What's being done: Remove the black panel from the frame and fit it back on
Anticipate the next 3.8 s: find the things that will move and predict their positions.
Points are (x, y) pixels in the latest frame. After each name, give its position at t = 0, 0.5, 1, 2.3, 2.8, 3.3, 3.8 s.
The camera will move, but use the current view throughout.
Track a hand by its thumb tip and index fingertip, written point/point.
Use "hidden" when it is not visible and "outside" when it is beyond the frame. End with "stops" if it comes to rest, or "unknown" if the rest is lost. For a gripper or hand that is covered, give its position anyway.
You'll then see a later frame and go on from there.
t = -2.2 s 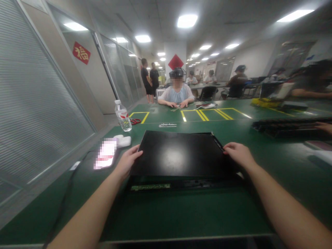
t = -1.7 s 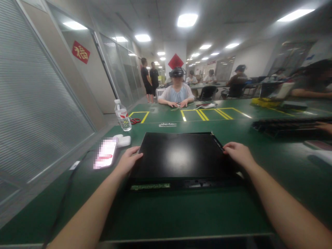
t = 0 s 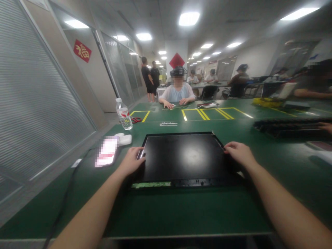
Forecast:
black flat panel: (183, 155) (183, 156) (183, 155) (181, 151) stops
left hand: (144, 157)/(144, 149) (140, 155)/(140, 154) (141, 154)/(144, 152) (144, 149)/(144, 143) (144, 149)/(144, 143) (141, 147)/(144, 141) (144, 148)/(144, 140)

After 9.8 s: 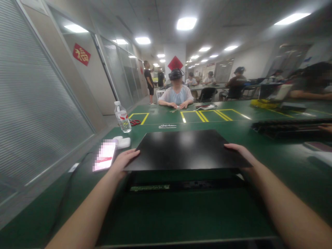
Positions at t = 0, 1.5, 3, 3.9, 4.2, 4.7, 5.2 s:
black flat panel: (184, 149) (177, 150) (180, 154) stops

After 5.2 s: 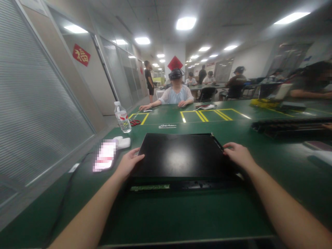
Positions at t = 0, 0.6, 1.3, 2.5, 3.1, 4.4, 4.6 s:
left hand: (144, 156)/(143, 148) (143, 155)/(143, 147) (141, 150)/(142, 145) (141, 154)/(143, 149) stops

